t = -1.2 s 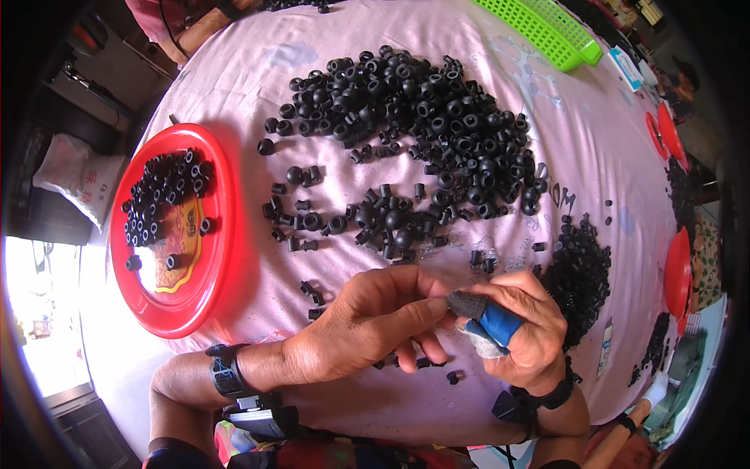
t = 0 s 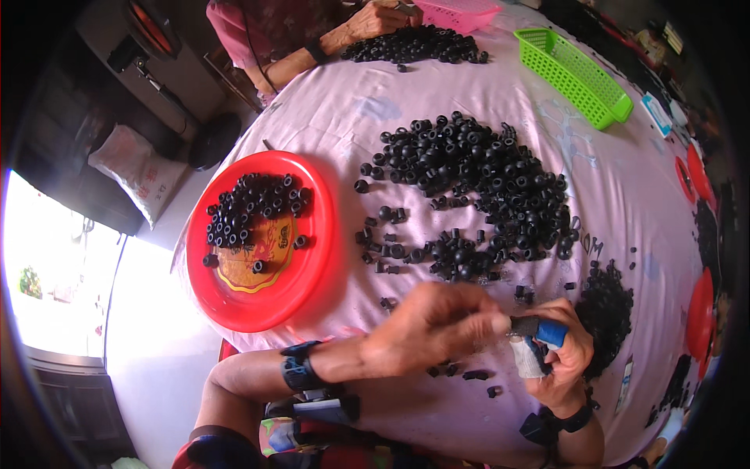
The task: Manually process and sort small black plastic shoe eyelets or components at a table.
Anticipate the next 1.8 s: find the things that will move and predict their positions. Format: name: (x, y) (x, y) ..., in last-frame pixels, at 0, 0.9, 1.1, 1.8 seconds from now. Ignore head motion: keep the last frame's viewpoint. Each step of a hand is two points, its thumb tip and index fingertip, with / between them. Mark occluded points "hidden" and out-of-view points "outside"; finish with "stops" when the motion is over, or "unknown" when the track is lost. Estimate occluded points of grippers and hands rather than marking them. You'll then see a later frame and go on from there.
small black plastic eyelet: hidden (473, 271) (502, 297) (493, 313)
small dark-handled trimming knife: (537, 352) (533, 346) (545, 338) (547, 353)
left hand: (501, 332)/(496, 340) (462, 265)/(481, 259) (493, 293)/(513, 287) (489, 321)/(502, 305)
right hand: (518, 342)/(522, 325) (514, 335)/(517, 318) (528, 327)/(537, 312) (529, 339)/(537, 319)

